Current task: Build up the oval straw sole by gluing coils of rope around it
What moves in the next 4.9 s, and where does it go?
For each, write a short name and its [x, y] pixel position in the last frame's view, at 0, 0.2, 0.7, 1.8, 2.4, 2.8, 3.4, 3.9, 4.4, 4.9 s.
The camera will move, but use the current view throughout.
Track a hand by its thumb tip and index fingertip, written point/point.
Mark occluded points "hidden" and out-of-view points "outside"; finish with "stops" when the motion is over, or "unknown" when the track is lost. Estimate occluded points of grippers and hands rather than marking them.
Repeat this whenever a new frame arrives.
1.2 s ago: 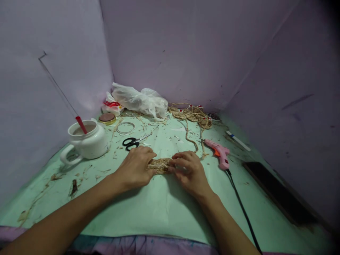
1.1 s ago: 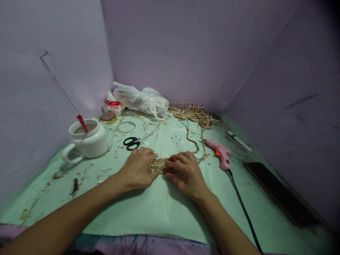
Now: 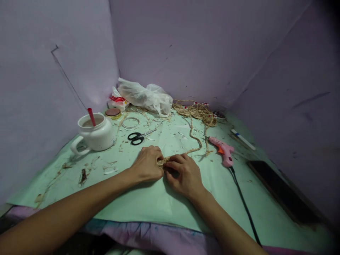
oval straw sole: [161, 163] [162, 163] [162, 163] [161, 163] [163, 147] [179, 161] [180, 159] [184, 161] stops
black-handled scissors: [140, 137] [140, 137] [140, 137] [140, 137] [140, 137] [140, 137] [141, 136] [149, 142] [158, 156] [155, 158]
left hand: [161, 168]/[164, 165] [161, 167]/[164, 165] [161, 167]/[163, 164] [161, 168]/[162, 163] [161, 156]/[158, 144] [145, 136]/[144, 130] [140, 139]/[137, 134] [154, 146]/[155, 142] [147, 159]/[162, 146] [144, 161]/[161, 151]
right hand: [167, 172]/[162, 167] [167, 172]/[162, 167] [167, 171]/[162, 166] [167, 173]/[162, 166] [181, 156]/[176, 153] [180, 159]/[177, 152] [180, 158]/[178, 152] [183, 158]/[182, 153] [184, 166]/[181, 153] [186, 168]/[184, 158]

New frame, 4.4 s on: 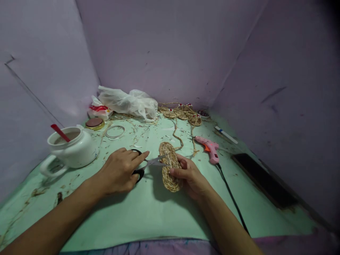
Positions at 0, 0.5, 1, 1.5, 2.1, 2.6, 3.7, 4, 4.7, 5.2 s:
oval straw sole: [170, 167] [171, 168] [171, 167] [155, 176] [159, 174] [158, 164] stops
black-handled scissors: [144, 165] [142, 167] [137, 153] [119, 152] stops
pink hot glue gun: [210, 147] [210, 147] [210, 147] [210, 147] [210, 147] [217, 130] [196, 155] [194, 154] stops
left hand: [133, 170]/[148, 153] [129, 173]/[148, 159] [127, 161]/[138, 150] [152, 186]/[146, 176] [147, 181]/[156, 165] [146, 165]/[154, 153] [143, 162]/[154, 151] stops
right hand: [169, 173]/[166, 159] [170, 175]/[169, 164] [168, 171]/[166, 158] [156, 183]/[156, 174] [210, 150]/[213, 152] [207, 143]/[208, 140] [201, 164]/[195, 166] [197, 162]/[192, 165] [194, 160]/[192, 168] [196, 159]/[193, 166]

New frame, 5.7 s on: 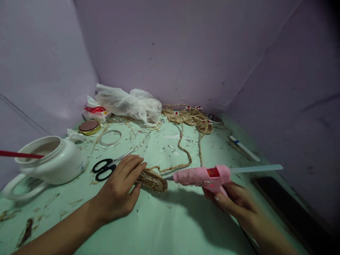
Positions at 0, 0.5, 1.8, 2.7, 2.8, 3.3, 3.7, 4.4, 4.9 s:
oval straw sole: [150, 181] [150, 180] [148, 175] [147, 197] [148, 198] [146, 207] [146, 211] stops
pink hot glue gun: [207, 178] [204, 178] [205, 178] [229, 158] [226, 158] [224, 160] stops
braided straw rope: [190, 161] [190, 161] [190, 161] [190, 161] [190, 161] [185, 156] [191, 163] [187, 163] [190, 171]
left hand: [137, 179]/[147, 165] [138, 178]/[148, 164] [137, 176]/[145, 161] [135, 202]/[146, 186] [134, 204]/[146, 188] [128, 218]/[141, 200] [128, 219]/[141, 202] [128, 223]/[138, 207] [134, 228]/[140, 204]
right hand: [213, 191]/[205, 197] [213, 193]/[209, 200] [215, 193]/[209, 195] [227, 162]/[231, 165] [227, 166]/[231, 166] [166, 181]/[160, 185] [175, 180]/[168, 186] [175, 184]/[168, 188] [181, 196]/[161, 189]

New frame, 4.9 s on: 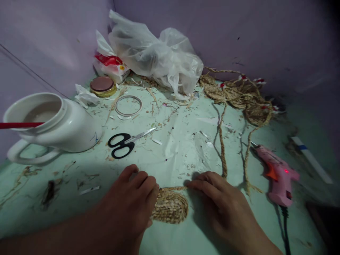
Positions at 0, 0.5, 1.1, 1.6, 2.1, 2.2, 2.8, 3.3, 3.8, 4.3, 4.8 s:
braided straw rope: [224, 170] [223, 160] [223, 156] [220, 158] [224, 166] [225, 166] [224, 170] [224, 171] [224, 170] [221, 172] [222, 178]
left hand: [152, 218]/[159, 195] [152, 208]/[157, 201] [155, 192]/[156, 199] [155, 203]/[153, 207] [154, 208]/[162, 193] [149, 211]/[162, 188] [148, 214]/[154, 204] [149, 213]/[156, 207] [148, 209]/[155, 205] [151, 203]/[157, 206] [151, 203]/[157, 204]
right hand: [209, 200]/[186, 185] [192, 178]/[196, 193] [183, 183]/[196, 196] [191, 185]/[180, 195] [194, 188]/[179, 194] [194, 189]/[180, 193] [194, 191]/[181, 194] [194, 198]/[171, 195] [195, 199]/[180, 201] [202, 205]/[185, 197] [204, 210]/[189, 200]

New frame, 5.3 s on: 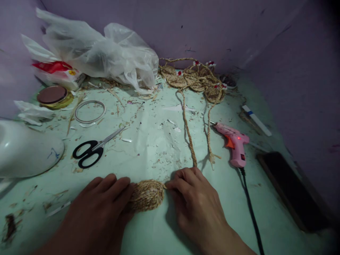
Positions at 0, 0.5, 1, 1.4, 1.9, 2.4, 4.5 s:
oval straw sole: [144, 196] [144, 195] [141, 196] [142, 195] [139, 197] [135, 198] [135, 193]
braided straw rope: [193, 157] [192, 160] [188, 160] [184, 159] [179, 160] [175, 163] [184, 165]
left hand: [127, 199]/[137, 192] [125, 197]/[135, 199] [125, 205]/[137, 193] [123, 206]/[136, 196] [134, 209]/[137, 205] [134, 204]/[136, 201] [122, 197]/[128, 190]
right hand: [179, 194]/[165, 189] [175, 197]/[163, 195] [158, 196]/[148, 182] [163, 193]/[148, 179] [153, 188]/[139, 172] [146, 192]/[129, 168] [145, 213]/[130, 211]

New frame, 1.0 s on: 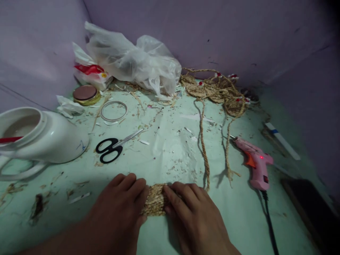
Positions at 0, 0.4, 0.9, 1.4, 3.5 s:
oval straw sole: [155, 200] [156, 199] [153, 201] [150, 201] [150, 195]
braided straw rope: [207, 172] [203, 171] [199, 171] [196, 173] [204, 176]
left hand: [140, 206]/[150, 196] [137, 207]/[150, 200] [147, 212]/[149, 208] [147, 207]/[148, 204] [137, 197]/[142, 192]
right hand: [173, 204]/[163, 187] [177, 201]/[164, 184] [167, 194]/[156, 176] [161, 197]/[148, 169] [158, 219]/[145, 214]

